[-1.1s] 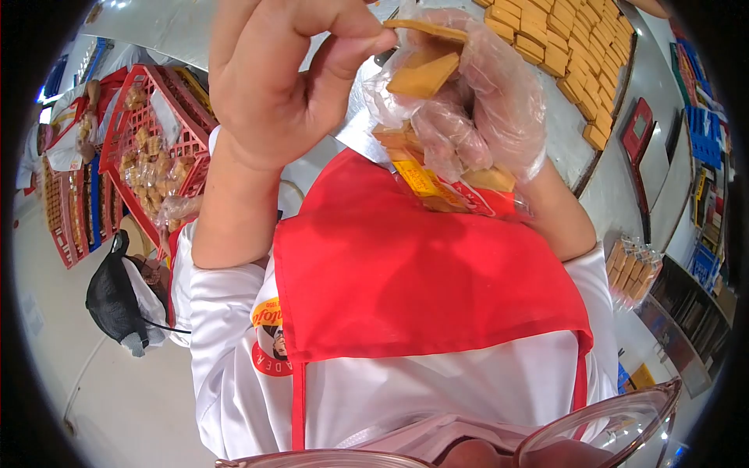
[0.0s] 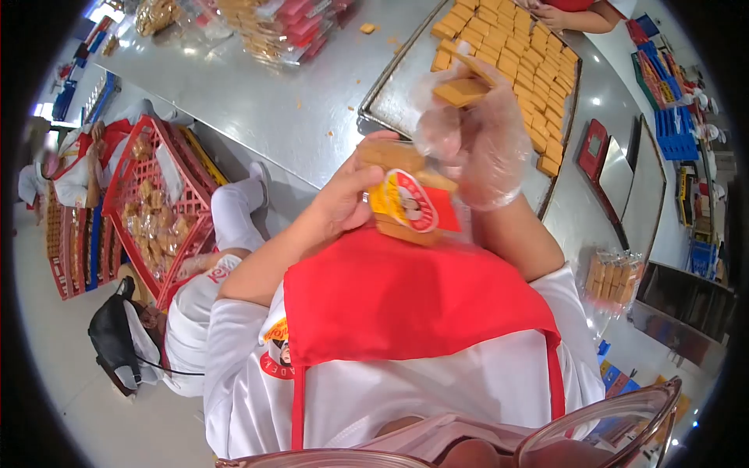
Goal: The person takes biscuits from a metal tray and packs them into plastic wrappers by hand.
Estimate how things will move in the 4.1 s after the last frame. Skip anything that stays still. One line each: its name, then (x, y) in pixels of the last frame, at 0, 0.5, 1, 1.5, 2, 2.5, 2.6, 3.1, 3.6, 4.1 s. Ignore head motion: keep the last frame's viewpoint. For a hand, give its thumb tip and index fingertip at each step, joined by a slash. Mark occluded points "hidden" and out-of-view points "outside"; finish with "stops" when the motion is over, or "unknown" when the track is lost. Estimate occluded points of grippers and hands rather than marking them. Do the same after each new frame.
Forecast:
clear labelled wrapper of biscuits: (407, 197) (348, 153) (352, 145) (360, 154) (378, 164) (397, 186) (395, 186) (394, 180) (394, 170) (296, 169)
rectangular golden biscuit: (460, 91) (468, 140) (449, 114) (435, 154) (439, 155) (424, 164) (418, 162) hidden hidden hidden
thin golden biscuit piece: (468, 62) (443, 162) (431, 206) (431, 206) (431, 206) hidden hidden hidden hidden hidden
left hand: (379, 173)/(398, 139) (299, 154)/(299, 97) (312, 136)/(320, 100) (342, 169)/(320, 128) (360, 177)/(336, 138) (375, 168)/(368, 131) (373, 167)/(367, 132) (363, 174)/(363, 139) (365, 164)/(361, 127) (245, 153)/(271, 109)
right hand: (492, 88)/(451, 68) (472, 158)/(471, 117) (466, 126)/(471, 101) (454, 169)/(453, 137) (456, 168)/(460, 137) (439, 170)/(441, 150) (439, 173)/(438, 155) (450, 177)/(452, 170) (440, 167)/(435, 154) (443, 217)/(427, 198)

